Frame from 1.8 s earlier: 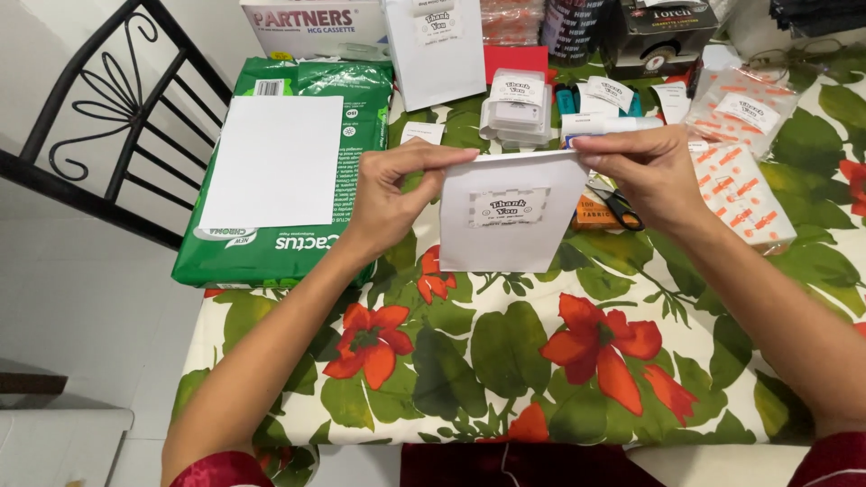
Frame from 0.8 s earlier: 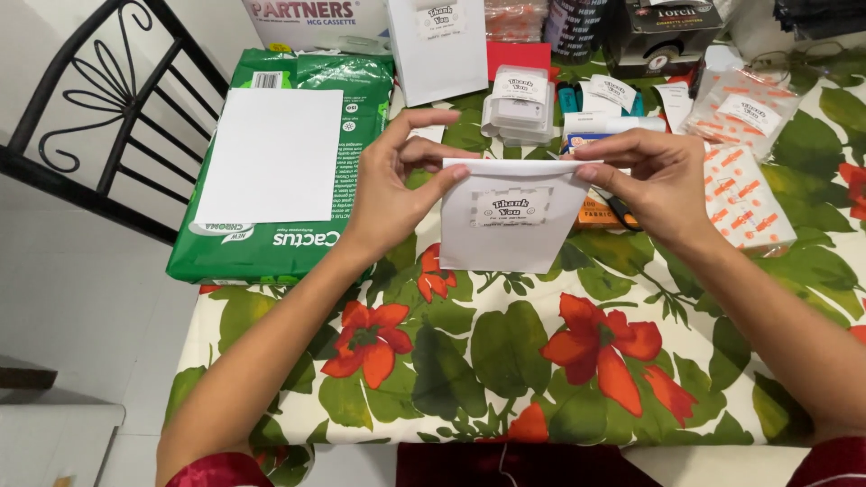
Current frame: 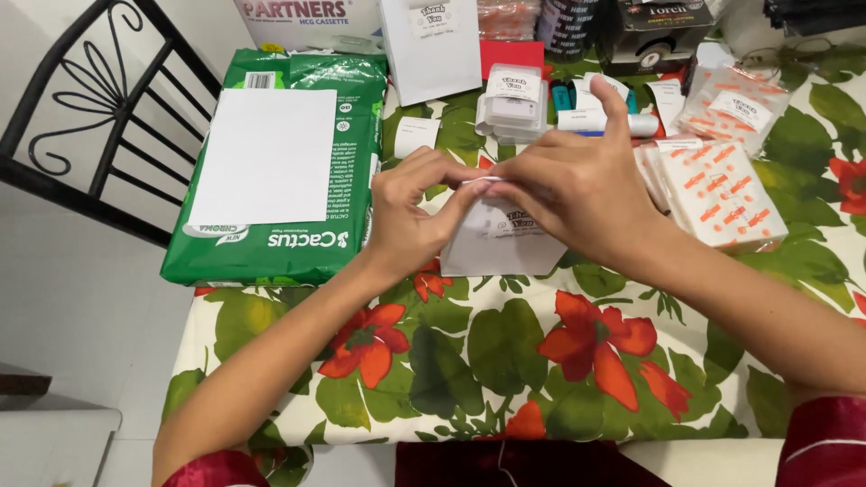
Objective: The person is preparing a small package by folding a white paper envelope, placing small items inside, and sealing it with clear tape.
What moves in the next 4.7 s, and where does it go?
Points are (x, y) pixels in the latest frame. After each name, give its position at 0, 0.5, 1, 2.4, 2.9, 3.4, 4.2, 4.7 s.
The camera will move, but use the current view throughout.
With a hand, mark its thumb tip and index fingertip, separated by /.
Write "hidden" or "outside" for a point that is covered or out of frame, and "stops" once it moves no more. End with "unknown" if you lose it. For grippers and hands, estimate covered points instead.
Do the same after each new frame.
white paper envelope with Thank You label: (501, 227) (511, 222) (491, 180) (500, 219) (503, 210) (505, 167) (504, 161) (525, 157)
roll of clear packing tape: hidden hidden hidden hidden hidden outside outside (716, 11)
left hand: (487, 183)/(484, 183) (467, 174)/(468, 172) (440, 125)/(446, 123) (436, 225)/(444, 223) (440, 210)/(444, 194) (449, 125)/(451, 102) (448, 137)/(440, 88) (523, 177)/(522, 111)
right hand: (494, 186)/(505, 178) (583, 174)/(591, 169) (558, 122)/(553, 132) (579, 216)/(581, 216) (580, 198)/(579, 194) (597, 82)/(584, 72) outside (697, 91)/(725, 45)

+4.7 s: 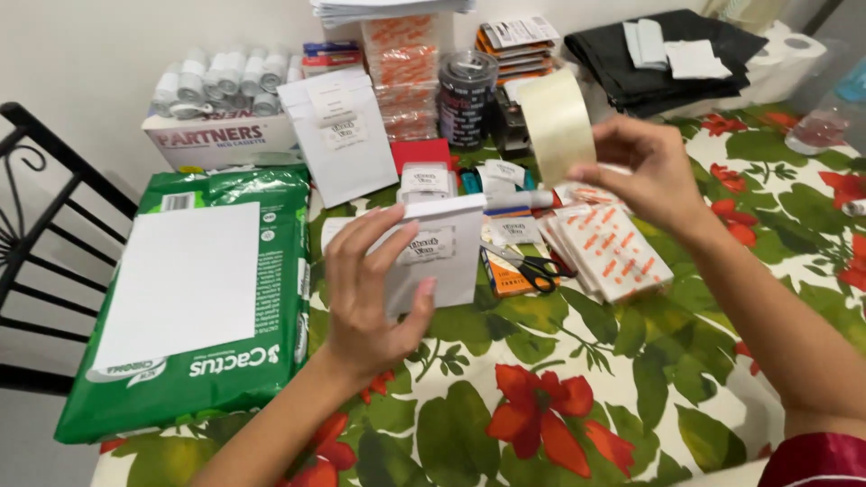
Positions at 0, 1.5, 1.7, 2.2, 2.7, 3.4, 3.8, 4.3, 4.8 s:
white paper envelope with Thank You label: (433, 254) (452, 258) stops
roll of clear packing tape: (556, 127) (643, 242) (632, 242) (618, 248) (616, 251) (594, 300) (600, 237) (585, 238) (584, 246)
left hand: (430, 278)/(417, 225) (577, 283)/(575, 230) (569, 274)/(573, 239) (567, 283)/(558, 248) (572, 283)/(563, 247) (573, 302)/(571, 262) (570, 282)/(569, 260) (588, 320)/(569, 289) (556, 302)/(577, 307)
right hand: (563, 182)/(574, 146) (609, 309)/(638, 280) (602, 310)/(637, 283) (596, 322)/(630, 286) (591, 321)/(624, 287) (647, 285)/(600, 268) (682, 237)/(685, 226) (621, 304)/(665, 264) (644, 300)/(661, 290)

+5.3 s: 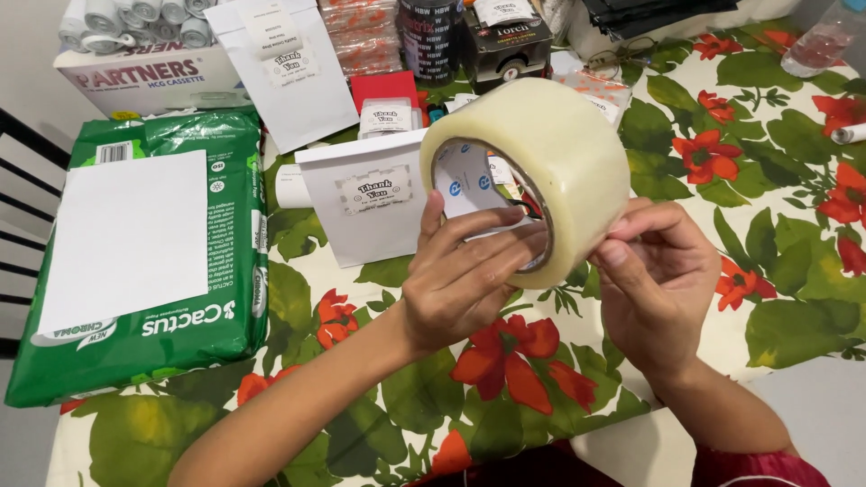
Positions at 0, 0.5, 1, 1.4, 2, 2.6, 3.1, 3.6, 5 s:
roll of clear packing tape: (525, 183) (527, 179) (522, 171) (519, 167) (489, 154) (488, 161) (499, 163) (495, 152) (517, 179)
left hand: (500, 253)/(534, 248) (509, 249)/(535, 244) (515, 241)/(534, 228) (516, 237)/(535, 218) (520, 227)/(499, 201) (517, 238)/(510, 215) (507, 233)/(522, 212) (527, 231)/(512, 190) (523, 258)/(518, 247)
right hand: (606, 248)/(616, 235) (606, 237)/(617, 231) (599, 216)/(598, 215) (600, 214)/(588, 220) (573, 209)/(576, 168) (572, 206)/(561, 192) (569, 206)/(543, 188) (583, 194)/(571, 187) (605, 224)/(604, 224)

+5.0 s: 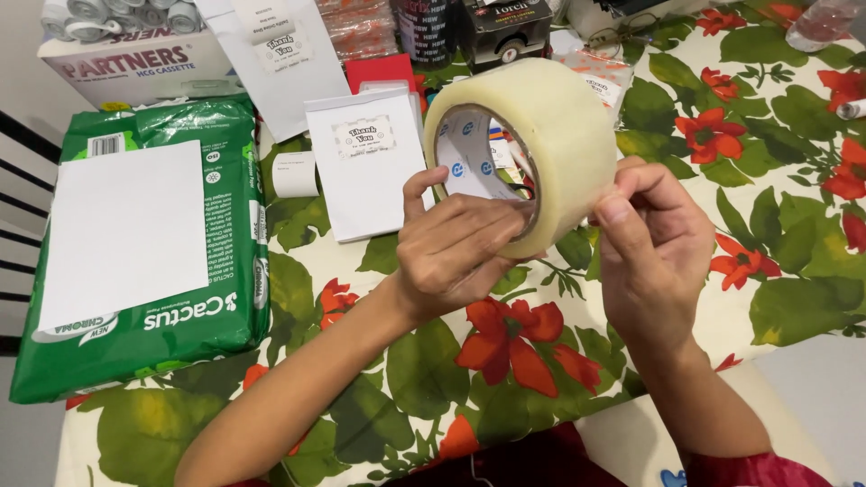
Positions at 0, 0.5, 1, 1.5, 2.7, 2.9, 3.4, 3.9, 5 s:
roll of clear packing tape: (520, 158) (531, 153) (543, 167) (534, 203) (524, 262) (526, 261) (528, 265) (526, 239) (455, 278)
left hand: (526, 239)/(521, 228) (538, 251)/(517, 225) (548, 263)/(535, 223) (574, 284)/(550, 247) (480, 268)/(503, 267) (487, 264)/(513, 261) (511, 259)/(527, 266) (463, 225)/(498, 246) (459, 221)/(422, 247)
right hand: (610, 202)/(609, 202) (622, 225)/(614, 203) (619, 251)/(651, 208) (595, 244)/(620, 162) (634, 139)/(574, 219) (632, 141)/(577, 216) (610, 162)/(570, 237) (611, 148)/(583, 225) (500, 253)/(499, 248)

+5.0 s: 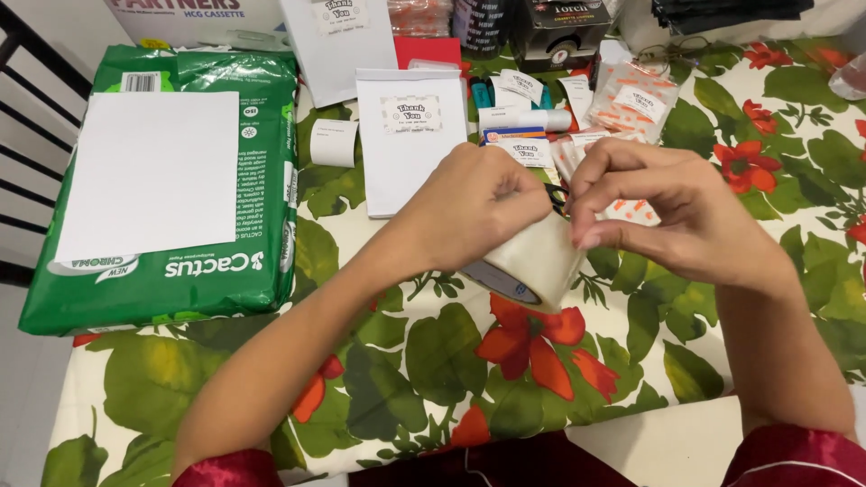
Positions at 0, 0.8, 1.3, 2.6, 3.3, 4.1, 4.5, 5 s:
roll of clear packing tape: (525, 260) (514, 242) (513, 230) (502, 226) (492, 205) (525, 227) (536, 250) (511, 262)
left hand: (537, 203)/(497, 224) (523, 173)/(484, 194) (515, 162)/(473, 182) (501, 151)/(469, 183) (491, 138)/(463, 160) (527, 153)/(518, 188) (514, 166)/(515, 196) (511, 183)/(528, 196)
right hand: (578, 240)/(576, 235) (573, 218)/(620, 135) (572, 208)/(610, 61) (582, 185)/(578, 160) (541, 177)/(539, 172) (554, 192)/(577, 157) (605, 215)/(702, 128) (534, 190)/(596, 80)

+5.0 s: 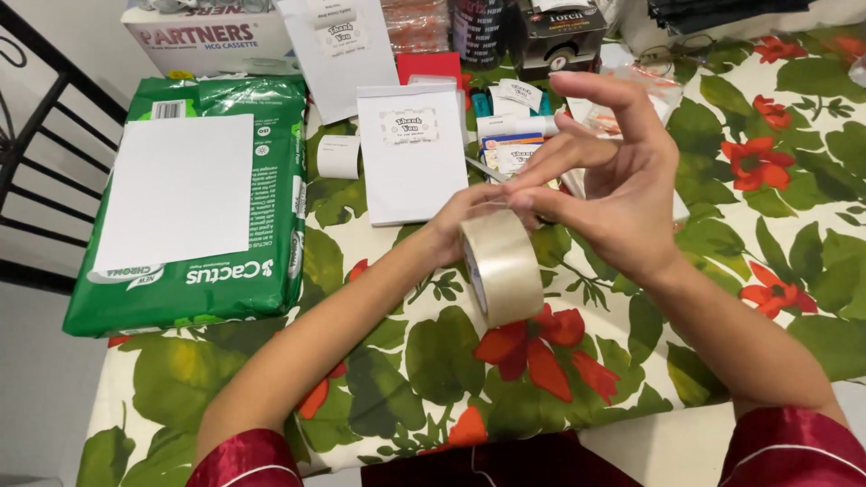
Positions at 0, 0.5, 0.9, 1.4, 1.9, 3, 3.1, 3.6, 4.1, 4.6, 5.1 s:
black-handled scissors: (501, 177) (501, 177) (501, 177) (501, 177) (501, 177) (546, 200) (537, 197) (540, 205) (655, 172) (588, 178) (570, 183)
left hand: (506, 189)/(526, 201) (477, 251)/(471, 202) (515, 296)/(504, 211) (506, 289)/(500, 219) (496, 249)/(483, 165) (516, 186)/(515, 187) (511, 181)/(512, 181) (491, 167)/(511, 164) (479, 141)/(507, 164) (469, 128)/(505, 165) (466, 123)/(504, 164)
right hand: (507, 194)/(557, 89) (506, 191)/(565, 99) (529, 174)/(582, 110) (521, 176)/(581, 108) (524, 205)/(593, 87) (560, 207)/(553, 183) (556, 211)/(553, 183) (565, 215)/(571, 206) (701, 211)/(679, 157) (662, 217)/(615, 161) (643, 211)/(599, 169)

